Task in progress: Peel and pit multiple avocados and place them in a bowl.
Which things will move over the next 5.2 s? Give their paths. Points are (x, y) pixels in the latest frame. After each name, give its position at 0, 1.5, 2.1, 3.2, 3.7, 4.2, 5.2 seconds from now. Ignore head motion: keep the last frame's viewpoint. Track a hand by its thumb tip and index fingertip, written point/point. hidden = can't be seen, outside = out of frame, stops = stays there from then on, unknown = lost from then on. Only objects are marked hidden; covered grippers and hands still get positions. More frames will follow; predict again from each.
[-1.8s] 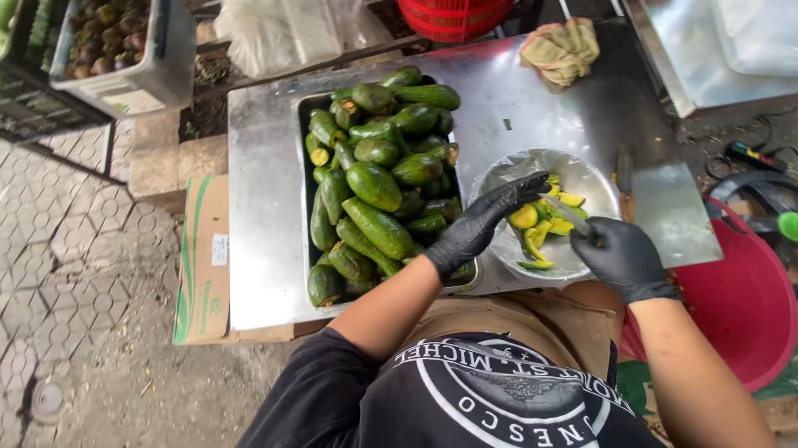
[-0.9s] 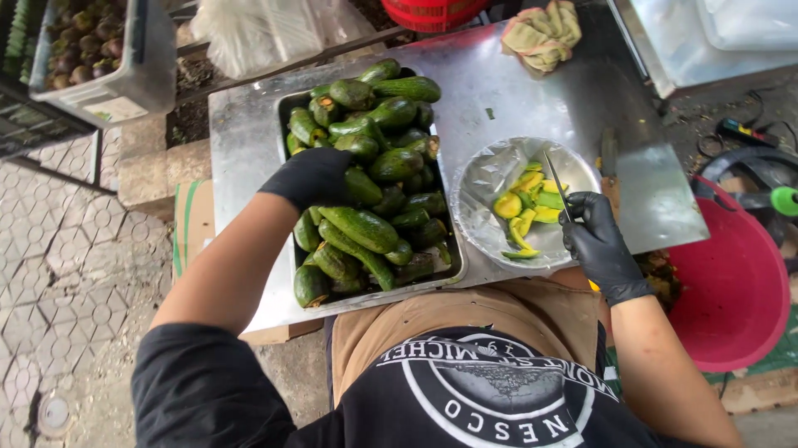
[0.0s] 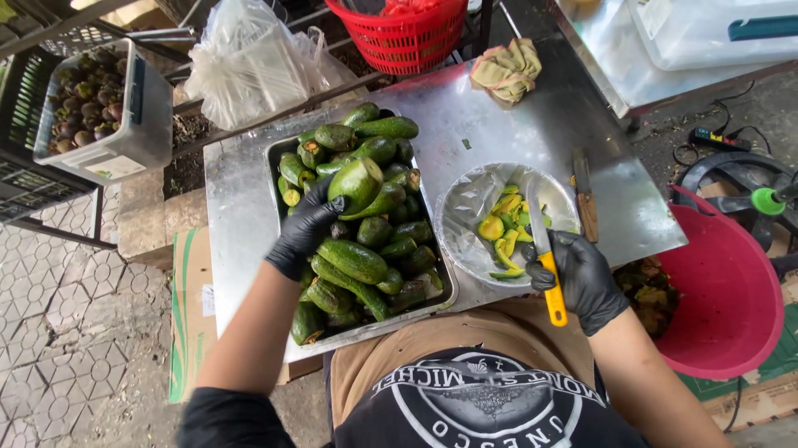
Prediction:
yellow-handled knife: (545, 253) (509, 198) (760, 244) (548, 239) (525, 262) (515, 237) (517, 222)
large green avocado: (355, 185) (492, 197) (499, 209) (481, 202) (469, 179) (484, 193) (485, 198)
left hand: (343, 202)/(350, 172) (470, 176)/(494, 171) (494, 209)/(500, 191) (494, 220)/(489, 176) (469, 188)/(471, 149) (453, 178)/(486, 162) (465, 185)/(489, 166)
right hand: (561, 233)/(530, 235) (511, 215)/(518, 181) (741, 262)/(773, 234) (570, 267)/(549, 222) (548, 272)/(512, 241) (515, 250)/(520, 208) (520, 239)/(521, 206)

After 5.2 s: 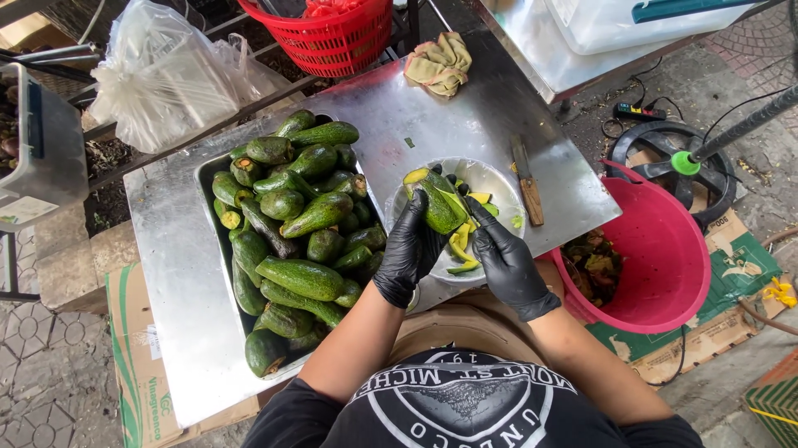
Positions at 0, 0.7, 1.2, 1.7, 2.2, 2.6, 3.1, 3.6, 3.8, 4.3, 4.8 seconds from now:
yellow-handled knife: (471, 220) (472, 221) (491, 230) (550, 203) (684, 219) (658, 230) (551, 218) (637, 224) (518, 236) (506, 223) (524, 220)
large green avocado: (436, 202) (441, 202) (448, 203) (466, 215) (473, 207) (470, 221) (480, 249) (481, 209) (473, 204) (464, 207) (469, 212)
left hand: (416, 190)/(438, 168) (436, 200)/(446, 173) (424, 196)/(446, 183) (437, 192)/(486, 194) (450, 185)/(498, 188) (449, 194)/(495, 208) (469, 216)/(511, 238) (457, 202)/(477, 191) (456, 208)/(460, 186) (454, 217)/(447, 189) (441, 203)/(468, 189)
right hand: (477, 236)/(473, 204) (474, 239)/(471, 201) (494, 218)/(480, 195) (551, 215)/(548, 188) (678, 224)/(666, 233) (639, 223)/(641, 220) (538, 220)/(536, 214) (632, 231)/(639, 208) (518, 245)/(525, 204) (504, 237)/(503, 205) (525, 230)/(519, 200)

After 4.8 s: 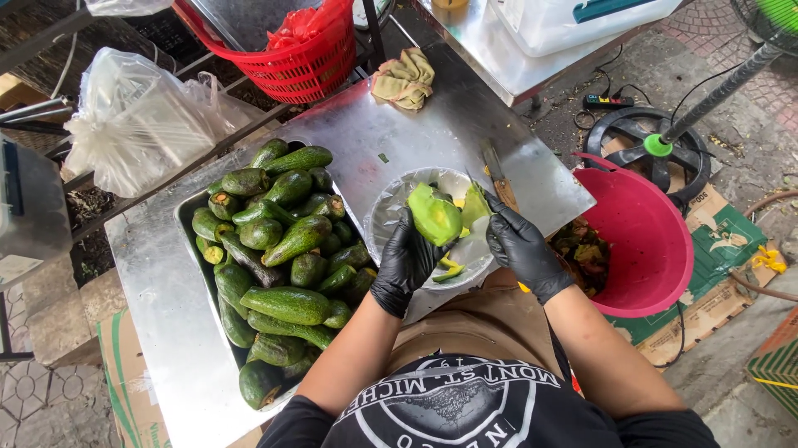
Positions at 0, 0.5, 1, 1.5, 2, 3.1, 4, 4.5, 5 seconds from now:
yellow-handled knife: (491, 215) (649, 231) (467, 229) (467, 226) (473, 244) (519, 215) (474, 235) (465, 227) (472, 224)
large green avocado: (435, 215) (446, 216) (435, 210) (434, 209) (430, 216) (439, 223) (428, 207) stops
left hand: (406, 210)/(432, 193) (419, 208)/(446, 194) (414, 207)/(426, 182) (413, 208)/(418, 180) (415, 217)/(424, 185) (429, 220)/(456, 209) (427, 208)/(428, 188) stops
right hand: (493, 225)/(484, 196) (646, 230)/(680, 216) (470, 242)/(464, 201) (463, 235)/(457, 203) (475, 234)/(458, 201) (520, 224)/(514, 194) (473, 250)/(472, 207) (466, 238)/(458, 206) (471, 237)/(461, 203)

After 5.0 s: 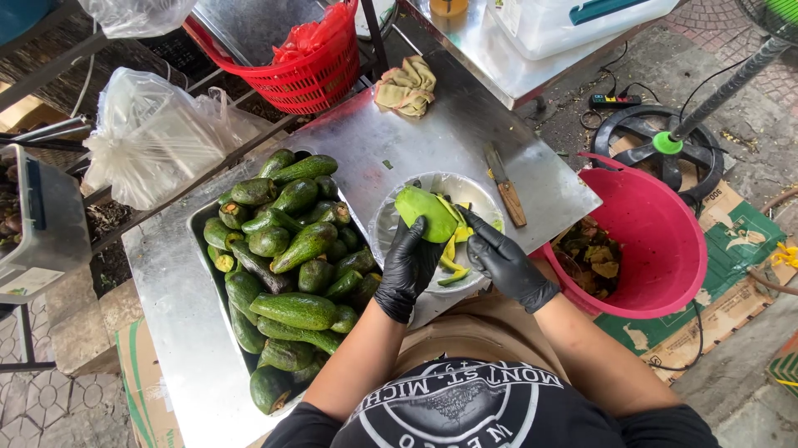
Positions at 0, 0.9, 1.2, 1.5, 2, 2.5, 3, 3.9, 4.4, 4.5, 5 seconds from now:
yellow-handled knife: (471, 233) (652, 210) (618, 251) (482, 254) (463, 245) (476, 245) (469, 235) (471, 220) (445, 217) stops
left hand: (420, 219)/(421, 195) (424, 222)/(440, 203) (430, 224)/(432, 199) (443, 241)/(425, 194) (422, 221)/(419, 195) (427, 228)/(418, 197) (419, 226)/(417, 203) (433, 241)/(430, 212) (429, 231)/(418, 202) stops
right hand: (470, 245)/(460, 212) (645, 219)/(648, 193) (611, 233)/(616, 213) (480, 247)/(459, 213) (461, 255)/(452, 220) (475, 244)/(459, 215) (461, 234)/(461, 201) (459, 215)/(448, 211) (437, 237)/(446, 204) (436, 235)/(443, 202) (431, 238)/(432, 212)

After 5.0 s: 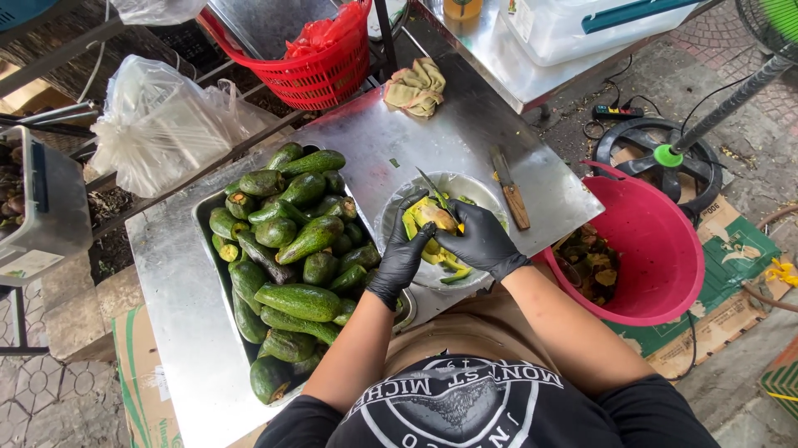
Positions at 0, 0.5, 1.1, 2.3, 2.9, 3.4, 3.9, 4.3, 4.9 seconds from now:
yellow-handled knife: (453, 217) (453, 219) (494, 218) (527, 221) (537, 245) (476, 228) (462, 234) (465, 237) (449, 223)
large green avocado: (426, 223) (426, 227) (443, 216) stops
small green avocado: (276, 231) (276, 231) (276, 231) (276, 231) (276, 231) (276, 231) (280, 231) (276, 218) (409, 199)
avocado pit: (436, 218) (438, 219) (465, 191) hidden hidden hidden hidden hidden hidden
left hand: (435, 227)/(423, 194) (436, 228)/(428, 196) (425, 215)/(406, 183) (398, 214)/(400, 195) (386, 216)/(398, 202) (420, 225)/(429, 228) (294, 249)/(281, 213) (284, 226)/(264, 206) (384, 205)/(402, 195)
right hand: (436, 235)/(439, 209) (436, 237)/(435, 213) (463, 206)/(459, 194) (544, 229)/(514, 219) (536, 244)/(528, 221) (478, 251)/(465, 203) (456, 250)/(452, 222) (464, 251)/(452, 230) (440, 239)/(438, 203)

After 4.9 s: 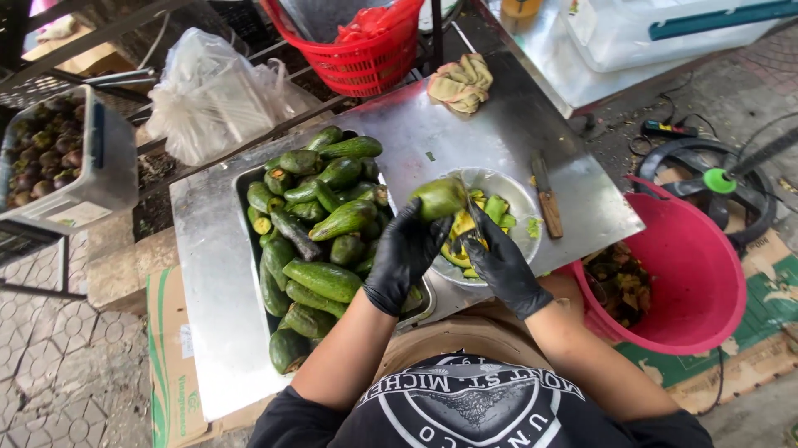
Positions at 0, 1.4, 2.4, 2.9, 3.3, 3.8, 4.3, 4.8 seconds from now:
yellow-handled knife: (478, 228) (462, 247) (616, 218) (688, 242) (577, 216) (550, 215) (494, 225) (503, 236)
small green avocado: (439, 198) (442, 215) (446, 208) (455, 213) (450, 217) (440, 218) stops
left hand: (414, 201)/(433, 193) (423, 194)/(456, 187) (433, 194)/(458, 195) (454, 211)/(462, 204) (447, 216)/(450, 203) (442, 219)/(440, 209) (457, 223)/(445, 192) (449, 228)/(436, 189)
right hand: (467, 243)/(468, 206) (460, 252)/(466, 209) (608, 216)/(635, 183) (678, 241)/(719, 228) (579, 196)/(552, 192) (550, 234)/(543, 203) (510, 248)/(491, 212) (529, 257)/(483, 224)

